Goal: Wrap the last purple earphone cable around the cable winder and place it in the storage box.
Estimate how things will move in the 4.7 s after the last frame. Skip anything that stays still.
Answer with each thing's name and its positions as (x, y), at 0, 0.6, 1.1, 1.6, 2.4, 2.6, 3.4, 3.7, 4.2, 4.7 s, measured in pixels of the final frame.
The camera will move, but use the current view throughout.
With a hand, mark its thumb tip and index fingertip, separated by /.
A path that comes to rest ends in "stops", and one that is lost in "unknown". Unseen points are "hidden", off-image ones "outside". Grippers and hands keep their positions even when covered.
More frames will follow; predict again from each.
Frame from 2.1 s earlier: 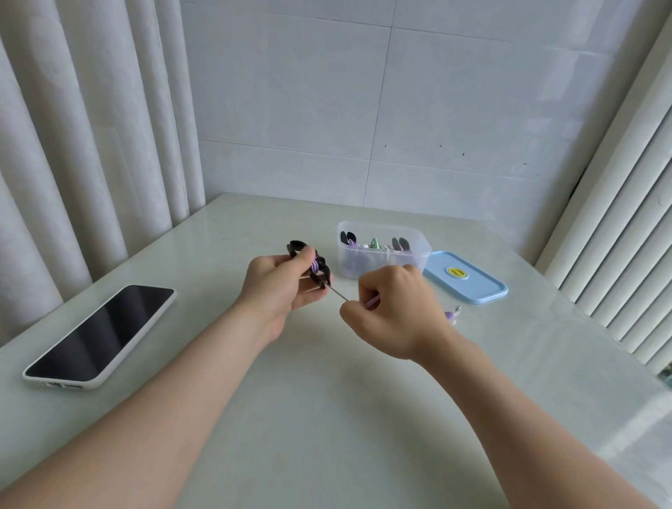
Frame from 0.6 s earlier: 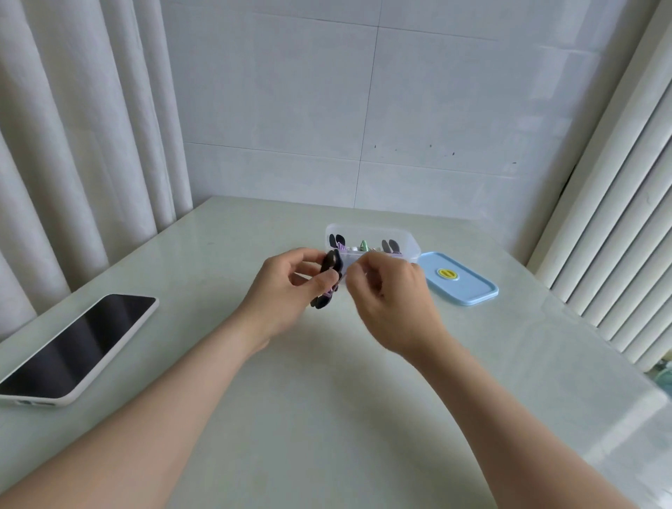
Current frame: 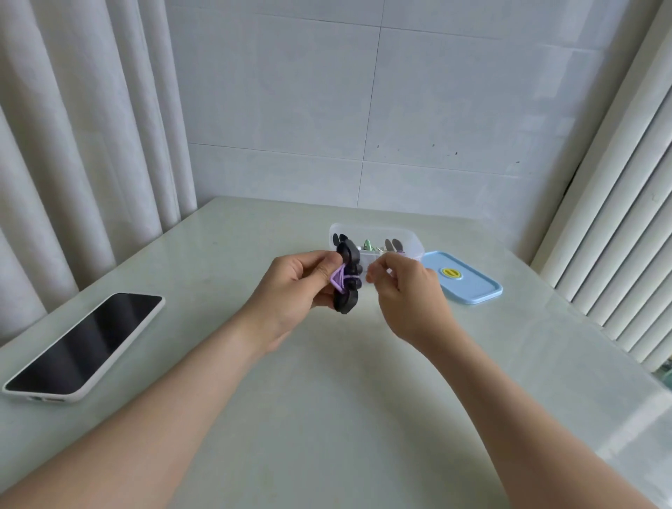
black cable winder with purple earphones: (345, 276) (313, 269) (344, 303) (330, 270) (336, 303) (347, 312) (325, 267) (324, 268) (326, 265) (355, 252)
left hand: (333, 259)/(353, 269) (303, 249)/(312, 272) (347, 285)/(359, 288) (321, 250)/(333, 265) (342, 288)/(347, 289) (352, 303)/(360, 299) (305, 249)/(327, 265) (303, 250)/(325, 264) (306, 248)/(325, 265) (319, 247)/(329, 248)
right hand: (378, 267)/(374, 282) (322, 305)/(335, 328) (395, 239)/(395, 257) (369, 285)/(369, 304) (367, 271)/(359, 269) (375, 269)/(373, 267) (351, 272)/(334, 286) (350, 281)/(332, 284) (351, 280)/(335, 279) (370, 264)/(360, 258)

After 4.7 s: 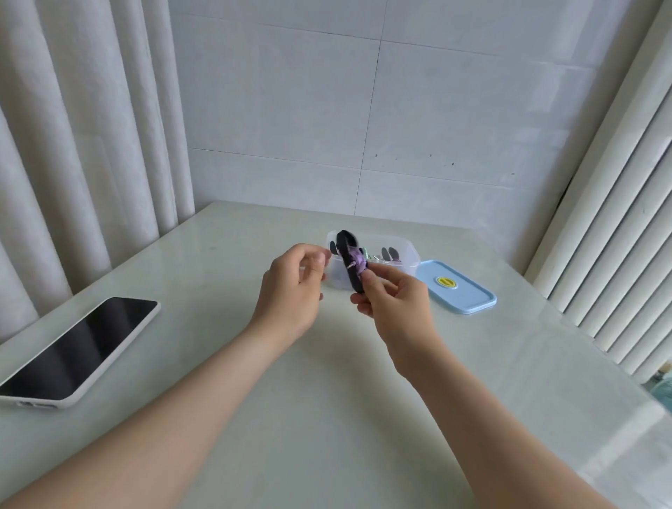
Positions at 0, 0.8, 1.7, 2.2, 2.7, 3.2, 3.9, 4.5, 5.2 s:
black cable winder with purple earphones: (353, 260) (372, 255) (340, 274) (370, 274) (370, 275) (364, 275) (356, 273) stops
clear plastic storage box: (375, 260) (354, 288) (343, 299) (356, 299) (359, 299) (356, 291) (351, 290) stops
blue lid with yellow sticker: (450, 285) (450, 285) (450, 285) (450, 285) (450, 285) (450, 285) (444, 288) (439, 265) (437, 292)
left hand: (317, 255)/(327, 256) (336, 285)/(343, 291) (324, 286)/(333, 251) (341, 288)/(340, 274) (350, 287)/(336, 311) (346, 311)/(353, 264) (321, 311)/(342, 274) (323, 293)/(333, 277) (327, 296)/(334, 280)
right hand: (367, 273)/(358, 266) (379, 265)/(374, 251) (351, 277)/(341, 288) (387, 264)/(382, 291) (389, 271)/(391, 304) (354, 278)/(359, 306) (434, 306)/(439, 309) (454, 294)/(446, 278) (413, 301)/(453, 292)

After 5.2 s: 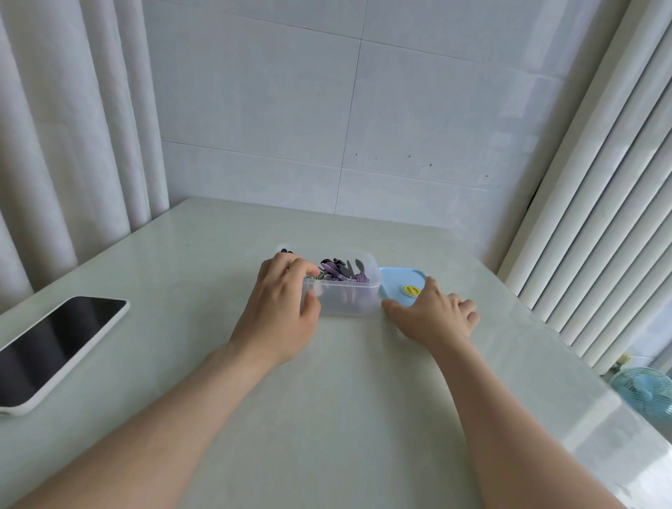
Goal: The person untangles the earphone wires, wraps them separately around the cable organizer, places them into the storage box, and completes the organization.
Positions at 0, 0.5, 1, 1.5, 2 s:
blue lid with yellow sticker: (412, 290) (346, 252) (319, 260) stops
left hand: (305, 294)/(312, 278) (282, 245)/(267, 223) (273, 261)/(281, 264) (290, 263)/(286, 268) (293, 265)/(287, 261)
right hand: (390, 299)/(428, 290) (350, 283)/(359, 253) (349, 281)/(350, 265) (344, 287)/(356, 268) (334, 275)/(354, 274)

